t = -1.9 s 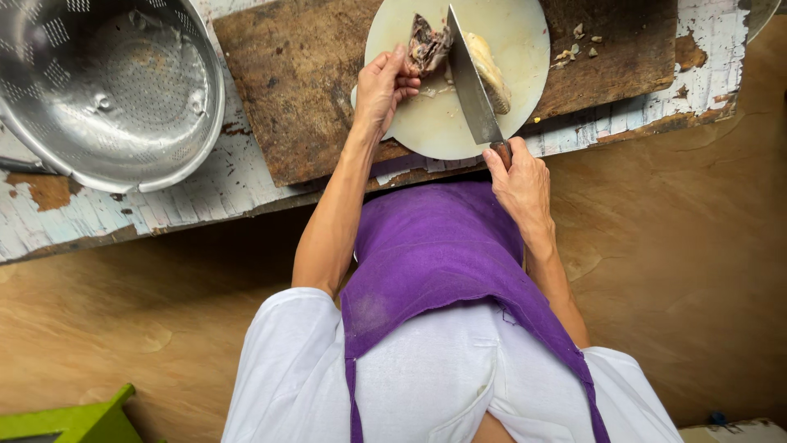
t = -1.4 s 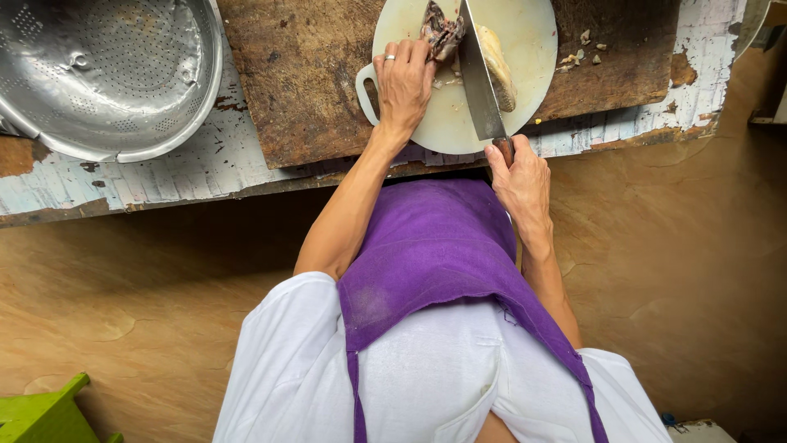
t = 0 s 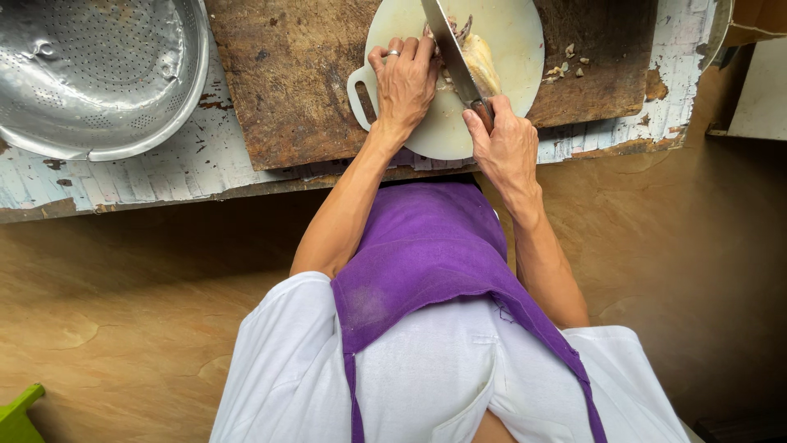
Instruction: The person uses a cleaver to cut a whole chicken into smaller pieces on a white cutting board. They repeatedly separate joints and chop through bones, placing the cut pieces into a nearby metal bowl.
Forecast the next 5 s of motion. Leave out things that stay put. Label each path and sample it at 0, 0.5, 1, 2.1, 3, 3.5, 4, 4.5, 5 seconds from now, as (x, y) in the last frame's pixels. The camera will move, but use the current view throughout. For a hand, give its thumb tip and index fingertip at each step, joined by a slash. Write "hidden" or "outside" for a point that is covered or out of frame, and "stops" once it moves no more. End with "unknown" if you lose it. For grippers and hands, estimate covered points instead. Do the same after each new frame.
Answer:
cleaver with wooden handle: (454, 59) (433, 64) (435, 54) (410, 46) (529, 130) (621, 137) (481, 106) (516, 108) (494, 108)
dark bony chicken piece: (453, 37) (439, 39) (421, 59) (442, 39) (458, 43) (472, 46) (432, 43) (410, 15) (431, 50)
large pale chicken piece: (481, 64) (481, 64) (481, 64) (481, 64) (481, 64) (481, 64) (481, 64) (518, 74) (522, 77)
left hand: (432, 58)/(428, 48) (411, 69)/(415, 67) (393, 73)/(401, 68) (389, 79)/(397, 75) (716, 30)/(748, 31) (594, 50)/(606, 47) (412, 71)/(415, 49) (398, 18)/(392, 18) (415, 85)/(423, 72)
right hand: (468, 112)/(486, 110) (463, 119)/(482, 118) (448, 92)/(465, 92) (429, 81)/(447, 78) (519, 188)/(522, 197) (602, 184)/(604, 195) (497, 174)/(504, 178) (512, 167)/(521, 166) (495, 171)/(503, 172)

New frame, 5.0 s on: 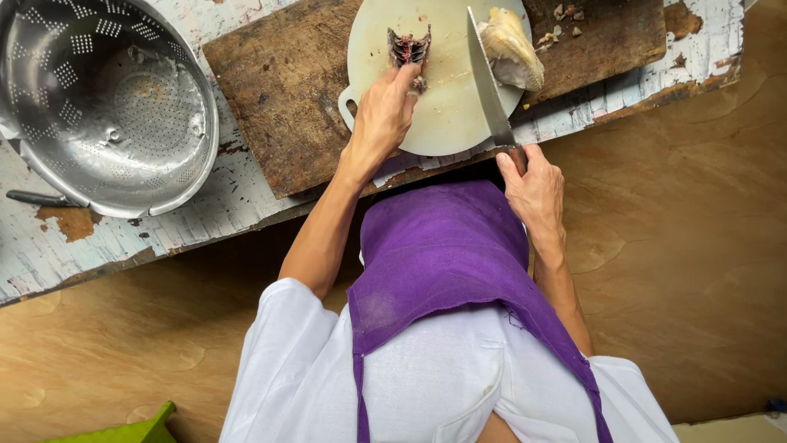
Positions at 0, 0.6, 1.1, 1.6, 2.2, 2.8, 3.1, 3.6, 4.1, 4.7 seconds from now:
cleaver with wooden handle: (489, 91) (492, 90) (478, 44) (433, 51) (433, 48) (435, 51) (452, 41) (441, 50) (494, 16) (472, 31)
dark bony chicken piece: (408, 52) (412, 54) (432, 74) (434, 70) (434, 74) (435, 68) (434, 69) (441, 67) (445, 66) (436, 65)
left hand: (406, 88)/(410, 74) (407, 32)/(417, 34) (415, 65)/(418, 64) (417, 67)/(413, 64) (421, 65)/(418, 65) (421, 62)/(418, 61) (422, 62)/(423, 59) (423, 65)/(423, 60) (424, 65)/(425, 61) (423, 63)/(423, 53)
right hand: (502, 154)/(515, 153) (503, 150)/(516, 155) (481, 97)/(492, 82) (445, 98)/(461, 90) (442, 88)/(459, 82) (448, 92)/(468, 88) (454, 93)/(468, 86) (448, 92)/(468, 90) (480, 84)/(492, 80) (481, 68)/(492, 75)

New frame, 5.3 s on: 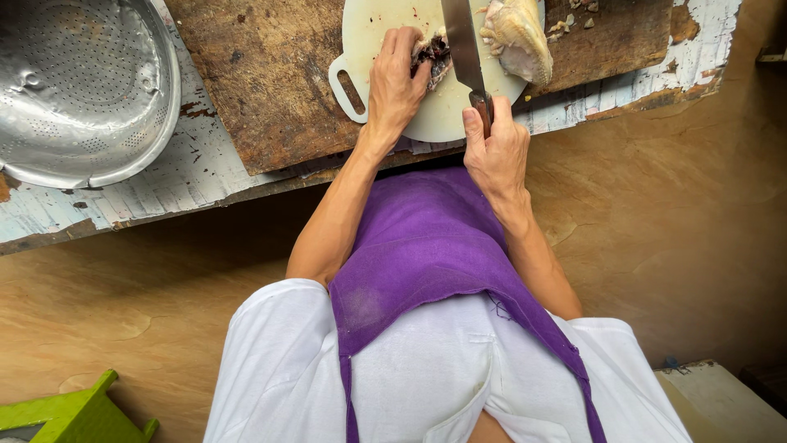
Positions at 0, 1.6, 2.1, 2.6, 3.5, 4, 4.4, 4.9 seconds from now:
cleaver with wooden handle: (464, 47) (614, 26) (598, 18) (623, 0) (545, 59) (493, 19) (481, 53) (481, 53)
large pale chicken piece: (518, 39) (518, 39) (518, 39) (518, 39) outside (421, 15) stops
small bony chicken offcut: hidden (458, 48) (439, 38) hidden hidden hidden hidden hidden
right hand: (465, 104)/(479, 108) (581, 104)/(567, 113) (589, 113)/(579, 124) (618, 98)/(609, 109) (527, 139)/(521, 153) (489, 111)/(505, 106) (611, 255)/(601, 226) outside

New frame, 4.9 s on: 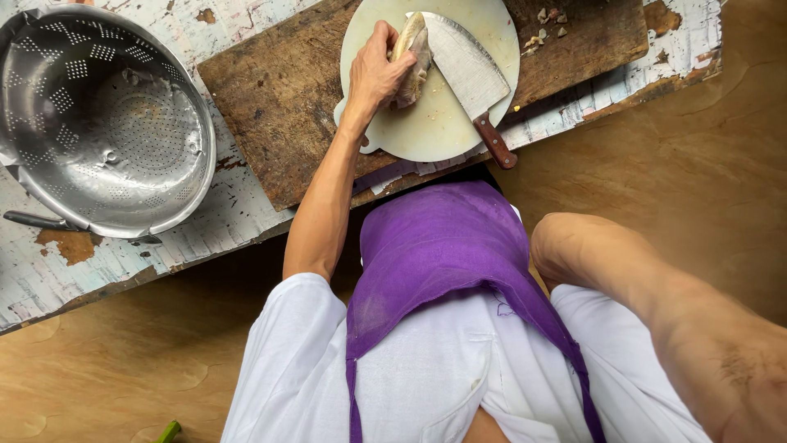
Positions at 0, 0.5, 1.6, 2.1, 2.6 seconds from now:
left hand: (413, 55)/(394, 46) (411, 57)/(394, 47) (440, 34)/(419, 22) unknown
right hand: outside outside (475, 144)/(496, 117) (532, 129)/(535, 104) (546, 124)/(542, 101)

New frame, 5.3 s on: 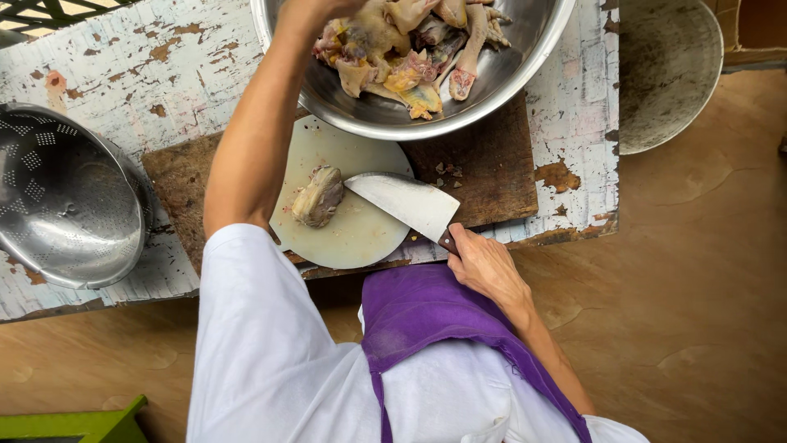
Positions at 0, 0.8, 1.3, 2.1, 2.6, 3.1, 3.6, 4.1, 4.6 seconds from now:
cleaver with wooden handle: (409, 206) (410, 207) (421, 200) (430, 201) (396, 199) (399, 194) (400, 193) (404, 192) (393, 187)
large steel bowl of chicken: (413, 47) (418, 43) (453, 56) (471, 42) stops
broad yellow-skinned chicken piece: (366, 34) (367, 37) (367, 37) (426, 47) (441, 49) (420, 19) (420, 19) (477, 33) (445, 29)
left hand: (390, 10)/(377, 2) (365, 99)/(366, 59) (446, 128)/(447, 119) (418, 59)/(422, 43) (445, 52)/(446, 38) unknown
right hand: (453, 256)/(459, 237) (452, 256)/(458, 239) (442, 236)/(453, 227) (472, 252)/(482, 242) (449, 238)/(455, 229) (449, 235)/(457, 227) (448, 234)/(456, 226) (437, 229)/(446, 219) (440, 231)/(449, 222)

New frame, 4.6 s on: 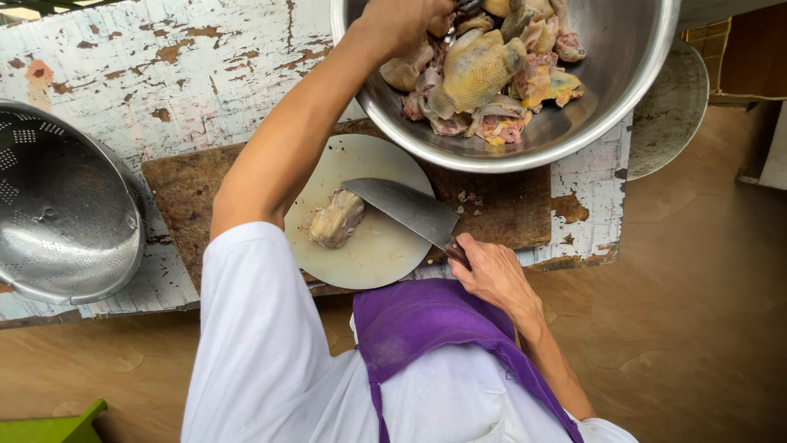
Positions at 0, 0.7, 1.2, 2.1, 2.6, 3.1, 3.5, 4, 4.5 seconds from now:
cleaver with wooden handle: (409, 212) (421, 216) (416, 219) (405, 240) (403, 239) (434, 253) (427, 254) (430, 249) (416, 253)
small pink chicken piece with yellow skin: hidden hidden hidden (366, 111) (358, 184) (407, 246) (411, 249) (387, 231) hidden
left hand: (424, 32)/(444, 21) (403, 16)/(403, 17) (407, 60)/(449, 53) (341, 102)/(345, 88) (365, 188)/(361, 149) (377, 246)/(369, 217) (413, 265)/(409, 234) (382, 233)/(383, 196) (388, 373)/(403, 366)
right hand: (456, 259)/(463, 250) (458, 268)/(467, 262) (448, 271)/(459, 263) (423, 297)/(438, 293) (407, 301)/(415, 304) (423, 304)/(422, 306) (416, 307)/(418, 311) (417, 305)/(419, 307) (410, 295)/(414, 291)

